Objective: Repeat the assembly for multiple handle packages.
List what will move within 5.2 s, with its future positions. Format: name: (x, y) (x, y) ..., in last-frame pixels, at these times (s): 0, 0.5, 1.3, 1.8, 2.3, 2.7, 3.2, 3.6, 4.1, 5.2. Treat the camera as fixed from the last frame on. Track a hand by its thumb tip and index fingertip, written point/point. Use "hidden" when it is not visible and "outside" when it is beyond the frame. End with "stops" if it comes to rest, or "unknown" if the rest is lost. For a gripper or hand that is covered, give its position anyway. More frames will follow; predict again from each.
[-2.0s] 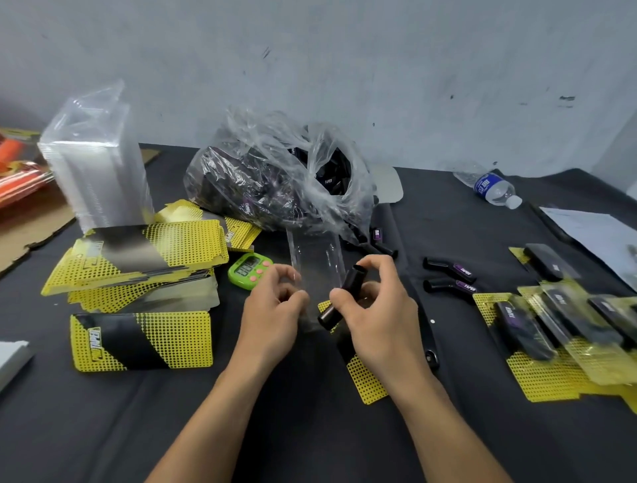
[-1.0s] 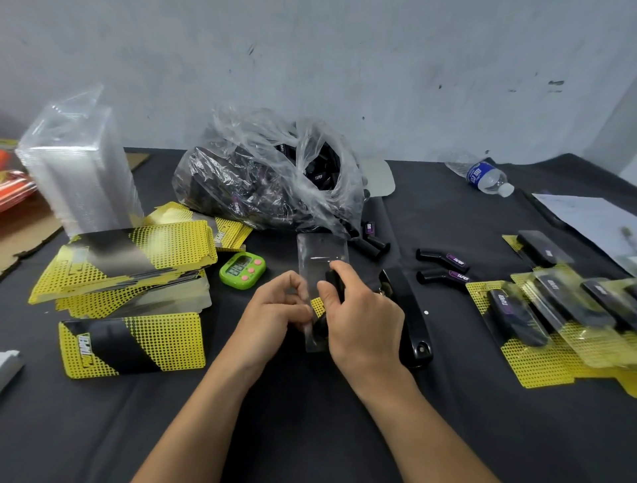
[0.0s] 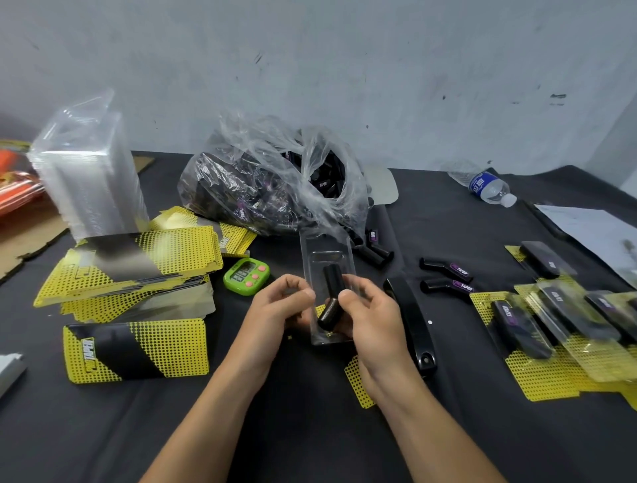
clear plastic blister shell: (329, 287) (347, 275) (326, 281) (318, 288) (319, 291) (319, 294) (332, 312) (320, 331) (324, 328) (312, 311)
left hand: (313, 295)/(313, 295) (312, 287)/(323, 272) (315, 298)/(332, 276) (316, 314)/(321, 292) (319, 308)/(319, 293) (310, 293)/(293, 266) (315, 306)/(308, 307) (329, 327)/(336, 296) (321, 301)/(333, 294) (307, 321)/(315, 286)
right hand: (342, 294)/(335, 279) (341, 299)/(314, 295) (323, 294)/(305, 296) (330, 299)/(348, 309) (333, 298)/(345, 299) (331, 308)/(340, 295) (339, 296)/(374, 238) (329, 311)/(332, 278) (332, 306)/(328, 286) (361, 268)/(358, 282)

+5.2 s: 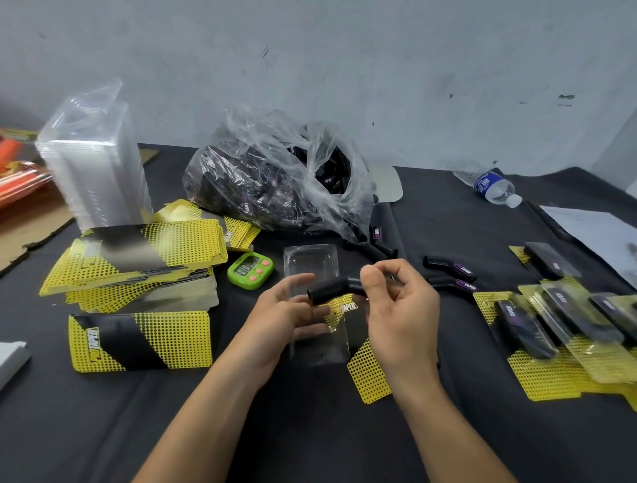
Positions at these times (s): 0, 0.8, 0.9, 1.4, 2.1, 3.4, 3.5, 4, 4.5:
clear plastic blister shell: (316, 307) (328, 294) (338, 297) (306, 293) (292, 284) stops
black angled handle: (340, 287) (337, 289) (342, 287) (308, 286) (290, 276) stops
yellow and black backing card: (360, 349) (360, 349) (360, 349) (360, 349) (348, 324) (415, 288) (415, 289) (390, 295) (364, 297)
left hand: (311, 316)/(319, 281) (331, 306)/(339, 277) (335, 314)/(353, 285) (279, 262)/(318, 270) (257, 260)/(298, 266) (262, 256)/(299, 264) stops
right hand: (366, 265)/(363, 278) (332, 294)/(344, 294) (330, 291)/(350, 299) (392, 278)/(374, 279) (347, 359)/(353, 331) (377, 308)/(376, 313) (372, 309)/(371, 314) (358, 301)/(356, 313) (359, 309)/(349, 286)

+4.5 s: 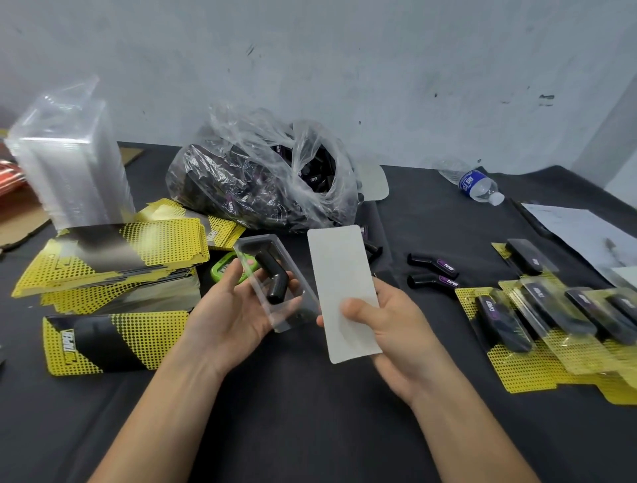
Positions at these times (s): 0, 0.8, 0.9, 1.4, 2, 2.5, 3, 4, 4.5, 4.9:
clear plastic blister shell: (277, 282) (274, 270) (275, 269) (302, 259) (301, 266) (319, 273) (326, 281) (314, 277) (318, 267) (306, 255)
black angled handle: (275, 276) (275, 270) (277, 267) (295, 262) (297, 267) (314, 273) (321, 282) (309, 276) (311, 270) hidden
yellow and black backing card: (344, 294) (325, 335) (323, 339) (322, 329) (321, 331) (331, 350) (332, 361) (319, 352) (320, 338) (310, 319)
left hand: (243, 253)/(284, 261) (238, 253)/(286, 260) (244, 253)/(288, 262) (294, 293)/(292, 272) (292, 298)/(303, 286) (293, 309)/(318, 295) (299, 317)/(315, 295) (293, 311)/(294, 272) (303, 310)/(308, 277) (288, 290)/(288, 296)
right hand: (340, 306)/(330, 283) (337, 327)/(346, 351) (338, 327)/(352, 348) (340, 313)/(322, 321) (350, 308)/(346, 329) (309, 309)/(337, 320) (311, 314)/(341, 307) (330, 326)/(326, 294) (328, 309)/(338, 311) (324, 329)/(324, 313)

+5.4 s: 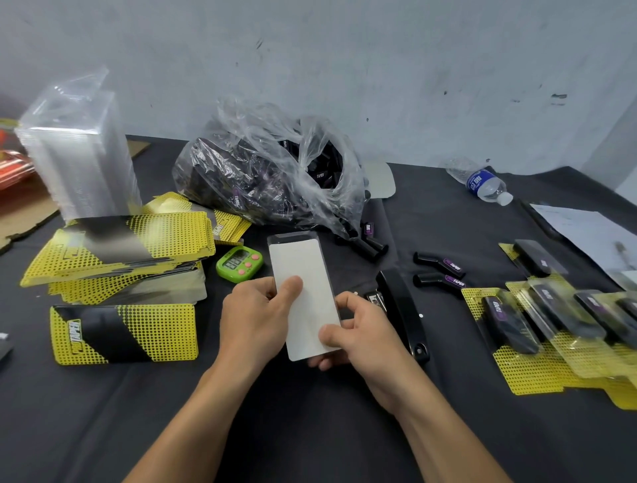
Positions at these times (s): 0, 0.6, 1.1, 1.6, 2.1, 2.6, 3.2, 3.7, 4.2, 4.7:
clear plastic blister shell: (305, 294) (300, 310) (328, 277) (318, 273) (321, 270) (321, 270) (307, 266) (295, 256) (302, 242) (317, 251)
black angled handle: hidden hidden hidden (319, 263) (317, 260) (316, 263) (298, 259) (285, 249) (290, 238) (305, 247)
yellow and black backing card: (306, 299) (300, 313) (322, 279) (318, 274) (321, 272) (321, 271) (308, 268) (296, 258) (303, 244) (318, 253)
black stapler: (403, 315) (403, 315) (403, 315) (403, 315) (403, 315) (403, 315) (403, 315) (366, 316) (336, 350) (335, 350)
left hand: (296, 271)/(293, 301) (269, 266)/(276, 259) (300, 270)/(305, 272) (311, 286)/(321, 279) (307, 279)/(322, 273) (311, 287)/(320, 276) (301, 281)/(302, 271) (292, 275)/(293, 263) (294, 265)/(301, 252) (309, 275)/(318, 261)
right hand: (321, 332)/(318, 318) (329, 334)/(335, 334) (342, 302)/(354, 318) (308, 331)/(305, 323) (335, 310)/(327, 308) (332, 303)/(324, 304) (402, 263)/(405, 259) (340, 335)/(368, 286) (325, 366)/(319, 313) (320, 358)/(321, 314)

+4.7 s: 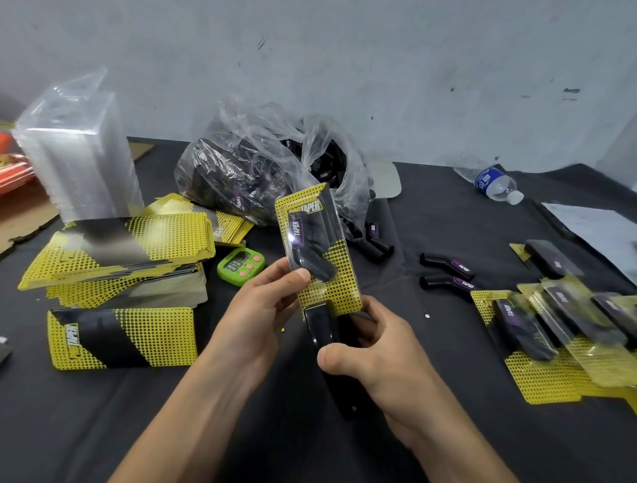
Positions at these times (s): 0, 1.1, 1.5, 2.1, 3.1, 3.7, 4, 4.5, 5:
clear plastic blister shell: (318, 253) (323, 255) (326, 257) (304, 265) (342, 260) (364, 257) (369, 269) (351, 278) (423, 250)
black angled handle: (307, 249) (313, 250) (318, 251) (295, 253) (337, 254) (366, 245) (370, 270) (357, 276) (445, 244)
yellow and black backing card: (320, 255) (324, 257) (327, 259) (305, 267) (340, 263) (362, 260) (367, 270) (349, 279) (421, 253)
black stapler: (336, 359) (340, 359) (347, 360) (362, 350) (361, 360) stops
left hand: (310, 278)/(320, 263) (314, 280)/(320, 260) (317, 280)/(323, 260) (297, 275)/(297, 262) (325, 308)/(332, 294) (333, 303)/(321, 278) (302, 283)/(312, 267) (298, 283)/(294, 260) (373, 272)/(372, 241)
right hand: (322, 366)/(323, 318) (324, 350)/(322, 315) (328, 342)/(327, 314) (359, 315)/(363, 296) (354, 293)/(341, 282) (362, 289)/(347, 281) (375, 290)/(378, 275) (390, 294)/(381, 290) (420, 268)/(420, 255)

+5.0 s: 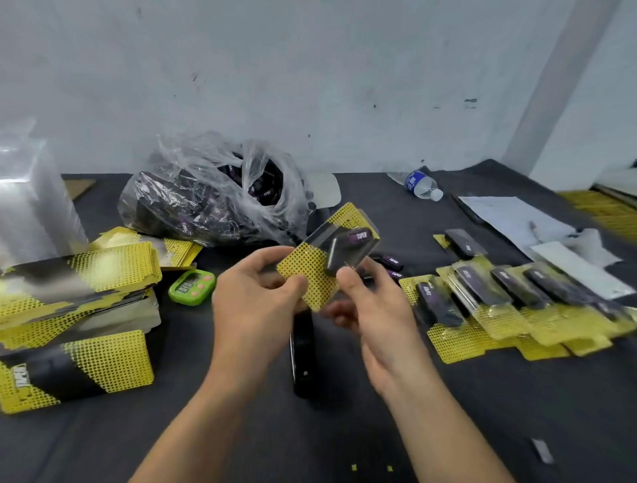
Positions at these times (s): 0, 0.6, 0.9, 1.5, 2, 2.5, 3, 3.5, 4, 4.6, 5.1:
clear plastic blister shell: (328, 256) (405, 304) (438, 280) (438, 303) (420, 307) (420, 307) hidden hidden hidden hidden hidden
black angled handle: (345, 249) (402, 300) (433, 276) (430, 301) (427, 323) hidden hidden hidden hidden hidden hidden
yellow and black backing card: (326, 259) (406, 307) (438, 285) (430, 300) (446, 339) (446, 339) hidden hidden hidden hidden hidden
clear plastic blister shell: (15, 149) (15, 149) (15, 149) (15, 149) (15, 149) (15, 149) (6, 146) outside (12, 142) (3, 126) (64, 134)
left hand: (302, 278)/(297, 252) (425, 330)/(395, 282) (426, 317)/(409, 271) (405, 304)/(435, 285) (123, 250)/(138, 236) (34, 218)/(47, 208) outside outside outside outside (14, 138)/(24, 136)
right hand: (340, 269)/(341, 258) (411, 310)/(411, 291) (449, 299)/(459, 281) (425, 308)/(415, 277) (186, 258)/(184, 241) (141, 230)/(158, 244) (19, 147)/(52, 189) (40, 155)/(46, 169) (60, 170)/(66, 178) (30, 157)/(28, 164) (98, 154)/(76, 155)

